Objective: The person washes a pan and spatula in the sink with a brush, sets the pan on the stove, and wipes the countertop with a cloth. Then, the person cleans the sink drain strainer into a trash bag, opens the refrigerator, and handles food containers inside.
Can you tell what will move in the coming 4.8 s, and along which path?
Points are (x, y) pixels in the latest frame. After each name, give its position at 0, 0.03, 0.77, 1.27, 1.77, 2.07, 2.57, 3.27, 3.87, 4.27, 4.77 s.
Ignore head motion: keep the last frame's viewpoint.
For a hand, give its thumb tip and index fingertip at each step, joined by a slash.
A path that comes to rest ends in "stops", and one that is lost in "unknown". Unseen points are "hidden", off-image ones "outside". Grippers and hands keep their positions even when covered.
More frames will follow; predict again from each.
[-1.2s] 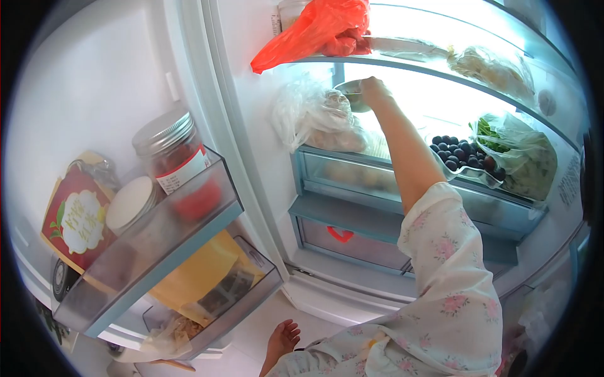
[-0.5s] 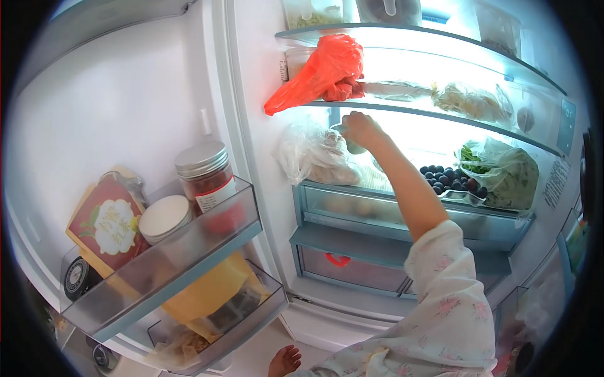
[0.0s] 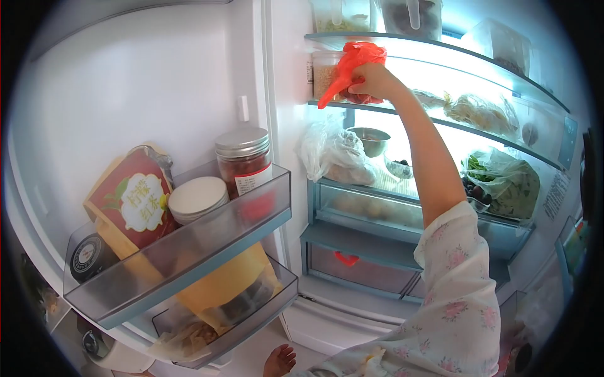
red plastic bag of food: (355, 68) (356, 67) (358, 67) hidden hidden hidden hidden hidden (348, 79) hidden hidden
white refrigerator door with red stickers: (156, 160) (156, 160) (156, 160) (156, 160) (156, 160) (156, 160) (156, 160) (166, 228) (199, 228) (182, 195) (191, 199)
left hand: (278, 347)/(286, 345) (278, 347)/(286, 346) (265, 360)/(274, 358) outside outside outside/(171, 372) (127, 346)/(138, 333) (173, 354)/(164, 341) (184, 357)/(178, 349) (177, 357)/(169, 343) (176, 355)/(168, 341)
right hand: (354, 96)/(354, 88) (354, 96)/(355, 89) (353, 92)/(356, 86) (345, 98)/(358, 84) (349, 101)/(355, 80) (345, 109)/(349, 80) (342, 243)/(337, 218) outside/(320, 373) outside (314, 374)/(313, 369) outside/(321, 372)

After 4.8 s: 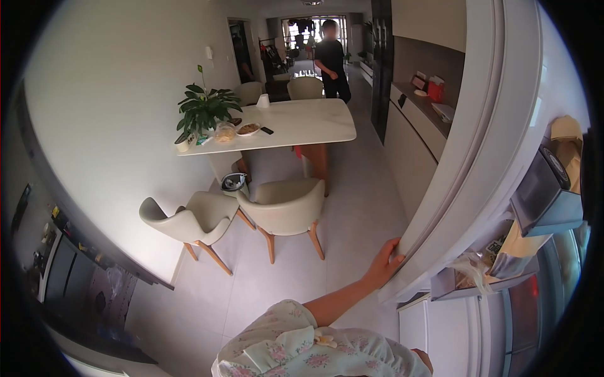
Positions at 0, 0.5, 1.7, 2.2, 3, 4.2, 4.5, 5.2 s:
white refrigerator door with red stickers: (505, 151) (503, 153) (558, 227) (563, 233) (571, 245) hidden hidden (537, 116)
left hand: (403, 257)/(401, 240) (403, 253)/(403, 238) (414, 344)/(428, 335) (391, 360)/(399, 349) (380, 350)/(388, 341) (432, 359)/(444, 352) (486, 353)/(502, 336) (420, 296)/(428, 275)
right hand: (403, 355)/(407, 351) (403, 354)/(407, 351) (439, 361)/(433, 357) outside (485, 349)/(489, 349) unknown

